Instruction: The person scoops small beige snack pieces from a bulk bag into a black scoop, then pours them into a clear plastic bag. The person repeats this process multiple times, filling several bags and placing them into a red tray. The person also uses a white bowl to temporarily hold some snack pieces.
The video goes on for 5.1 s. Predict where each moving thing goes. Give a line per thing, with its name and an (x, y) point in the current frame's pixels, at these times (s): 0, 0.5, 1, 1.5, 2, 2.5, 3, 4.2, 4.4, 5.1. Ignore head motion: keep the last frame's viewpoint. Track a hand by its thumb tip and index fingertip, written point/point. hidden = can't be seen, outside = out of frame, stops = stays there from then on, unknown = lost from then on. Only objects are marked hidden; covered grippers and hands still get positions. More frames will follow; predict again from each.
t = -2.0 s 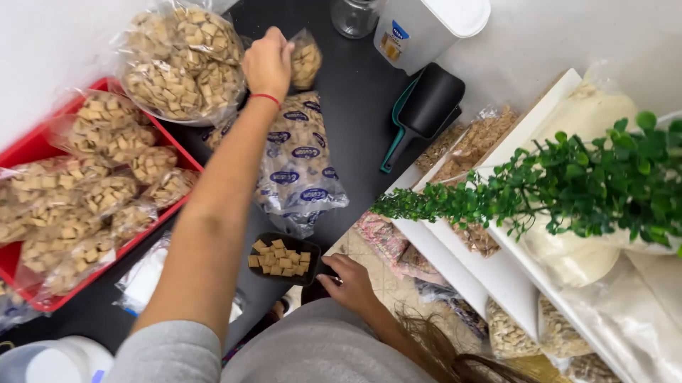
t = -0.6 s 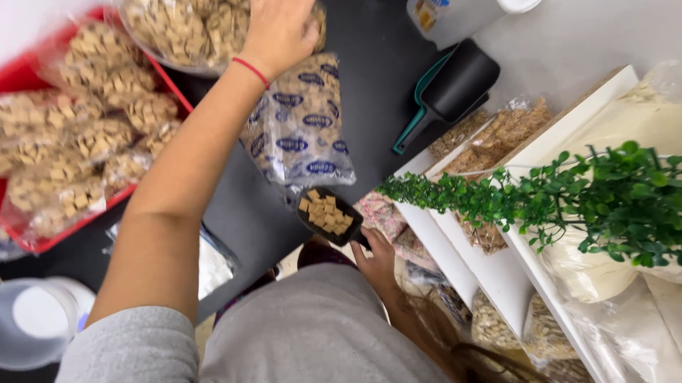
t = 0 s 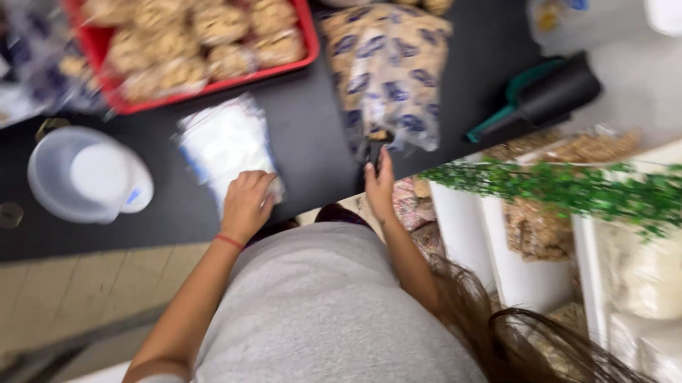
small clear snack bag: hidden hidden (229, 155) (231, 147) (192, 165) (167, 178) (195, 180) (276, 185) (289, 210) (283, 169)
left hand: (271, 195)/(275, 178) (226, 161)/(230, 153) (245, 161)/(252, 168) (256, 180)/(246, 167) (173, 153)/(175, 157) (38, 199)/(144, 167) (183, 196)/(163, 186) (259, 200)/(272, 196) (282, 197)/(284, 196) (296, 175)/(299, 174)
right hand: (371, 165)/(385, 147) (340, 199)/(342, 184) (292, 218)/(289, 209) (283, 216)/(279, 210) (261, 195)/(267, 173) (214, 161)/(221, 175) (221, 188)/(236, 196) (309, 202)/(310, 203) (277, 221)/(277, 207) (279, 209)/(279, 185)

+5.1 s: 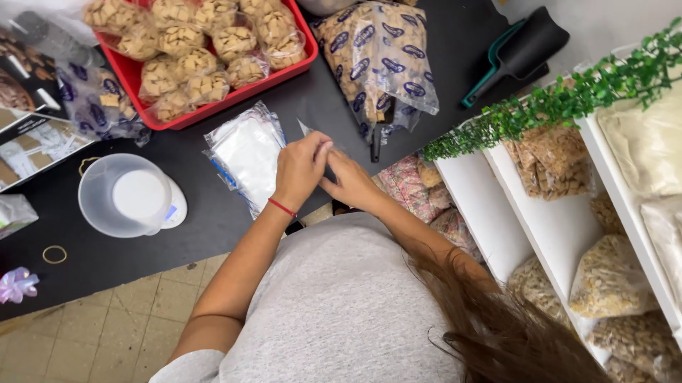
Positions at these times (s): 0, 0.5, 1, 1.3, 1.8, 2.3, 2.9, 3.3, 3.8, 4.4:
black scoop: (383, 119) (383, 119) (383, 119) (383, 119) (383, 119) (385, 116) (395, 140) (363, 132) (380, 127) (393, 119)
small clear snack bag: (314, 140) (313, 148) (324, 164) (330, 160) (329, 146) (328, 155) (322, 135) (331, 131) (335, 131) (294, 98)
left hand: (327, 143)/(329, 143) (334, 155)/(331, 161) (322, 159)/(325, 160) (321, 152)/(332, 146) (321, 141)/(333, 125) (311, 146)/(322, 134) (307, 134)/(320, 114) (315, 142)/(331, 114) (314, 144)/(329, 114) (316, 133)/(323, 99)
right hand: (316, 179)/(313, 158) (298, 181)/(299, 166) (317, 185)/(322, 173) (343, 171)/(337, 151) (385, 135)/(389, 128) (388, 136)/(395, 127) (426, 172)/(429, 156) (412, 148)/(408, 131) (424, 146)/(428, 137) (403, 146)/(408, 135)

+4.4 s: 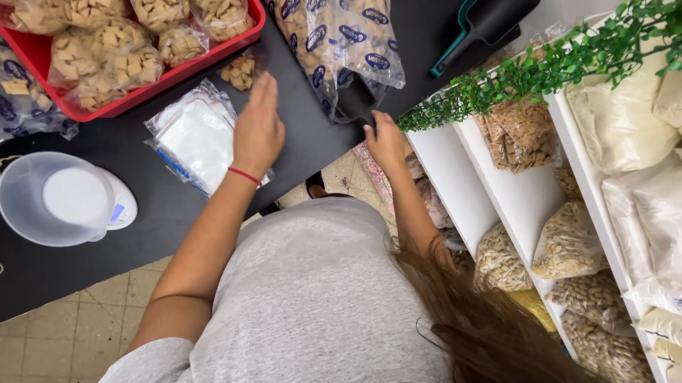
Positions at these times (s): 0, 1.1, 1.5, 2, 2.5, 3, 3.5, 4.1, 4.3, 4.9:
black scoop: (355, 96) (337, 84) (342, 82) (355, 94) (370, 122) (329, 140) (327, 112) (322, 89) (319, 84) (321, 70)
small clear snack bag: (244, 74) (248, 86) (248, 86) (248, 86) (244, 81) (246, 79) (257, 80) (291, 86) (292, 85) (232, 102)
left hand: (268, 119)/(272, 79) (343, 173)/(339, 133) (340, 168)/(338, 124) (333, 165)/(337, 127) (276, 127)/(277, 122) (266, 102)/(280, 86) (273, 105)/(306, 74) (290, 98)/(298, 59) (287, 100)/(296, 56) (203, 123)/(208, 55)
right hand: (367, 125)/(372, 112) (337, 94)/(339, 99) (339, 87)/(343, 97) (366, 121)/(374, 110) (382, 156)/(390, 145) (356, 169)/(358, 155) (363, 138)/(365, 122) (361, 104)/(362, 88) (360, 94)/(373, 90) (374, 98)/(375, 82)

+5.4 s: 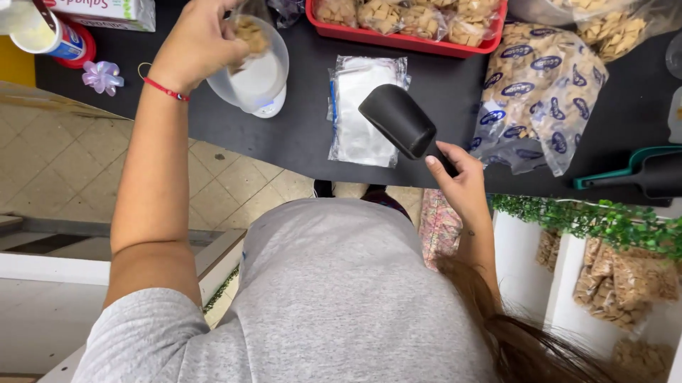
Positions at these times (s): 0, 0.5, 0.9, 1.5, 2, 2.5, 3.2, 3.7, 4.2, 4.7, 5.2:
black scoop: (399, 120) (414, 146) (503, 188) (503, 154) (502, 152) (505, 172) (474, 143) (419, 102) (367, 94) (312, 64) (300, 57)
small clear snack bag: (248, 38) (251, 60) (265, 69) (265, 69) (265, 69) (265, 69) (265, 69) (265, 69) (252, 64) (239, 56) (229, 46)
left hand: (234, 50)/(249, 29) (288, 76)/(299, 38) (444, 165)/(465, 155) (458, 206)/(479, 166) (450, 202)/(475, 166) (450, 199)/(479, 164) (421, 197)/(439, 181) (384, 156)/(380, 144) (277, 76)/(286, 51) (261, 78)/(278, 38) (247, 70)/(268, 27)
right hand: (429, 158)/(430, 144) (436, 186)/(440, 173) (495, 222)/(502, 219) (498, 163)/(510, 161) (501, 158)/(507, 156) (491, 206)/(505, 204) (485, 183)/(494, 172) (454, 131)/(455, 116) (405, 119)/(406, 105) (355, 85)/(355, 65) (345, 81)/(346, 61)

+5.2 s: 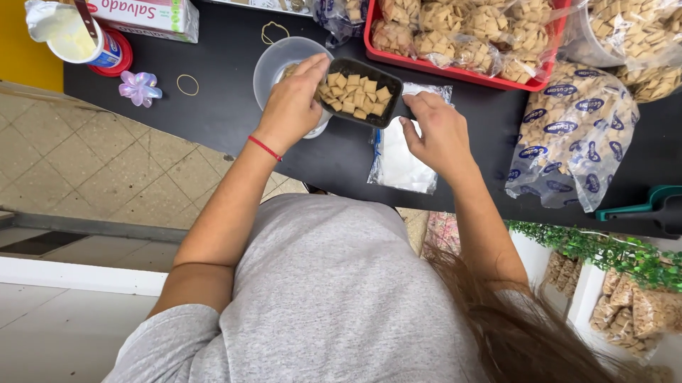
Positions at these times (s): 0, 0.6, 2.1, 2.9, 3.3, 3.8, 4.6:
black scoop: (360, 93) (372, 94) (432, 171) (419, 153) (447, 154) (492, 194) (523, 205)
small clear snack bag: (290, 77) (313, 86) (324, 113) (316, 94) (391, 52) outside outside
left hand: (305, 101)/(329, 60) (300, 102)/(324, 61) (420, 238)/(423, 221) (333, 108)/(334, 99) (372, 28)/(378, 31) outside outside
right hand: (404, 119)/(406, 100) (409, 124)/(409, 111) (470, 200)/(474, 181) (439, 189)/(448, 172) (461, 196)/(462, 184) (500, 231)/(502, 219) (526, 238)/(527, 227)

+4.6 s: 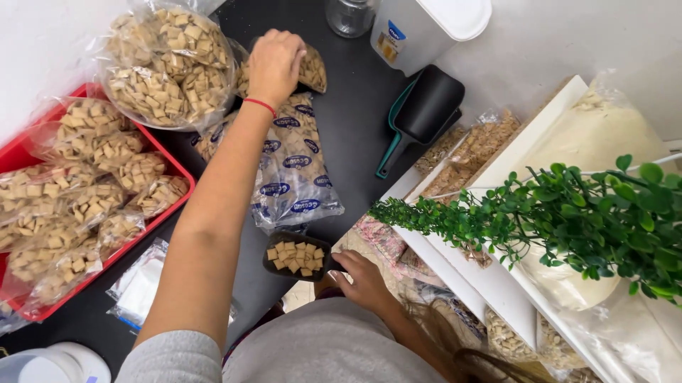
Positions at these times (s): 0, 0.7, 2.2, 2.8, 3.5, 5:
black scoop: (297, 256) (299, 254) (326, 241) (307, 209) (291, 229) (291, 229)
left hand: (300, 48)/(298, 55) (295, 46)/(307, 40) unknown
right hand: (333, 271)/(331, 255) (333, 272)/(333, 255) (353, 264)/(355, 248) (305, 229)/(314, 208) (299, 269)/(303, 253) (211, 322)/(204, 312)

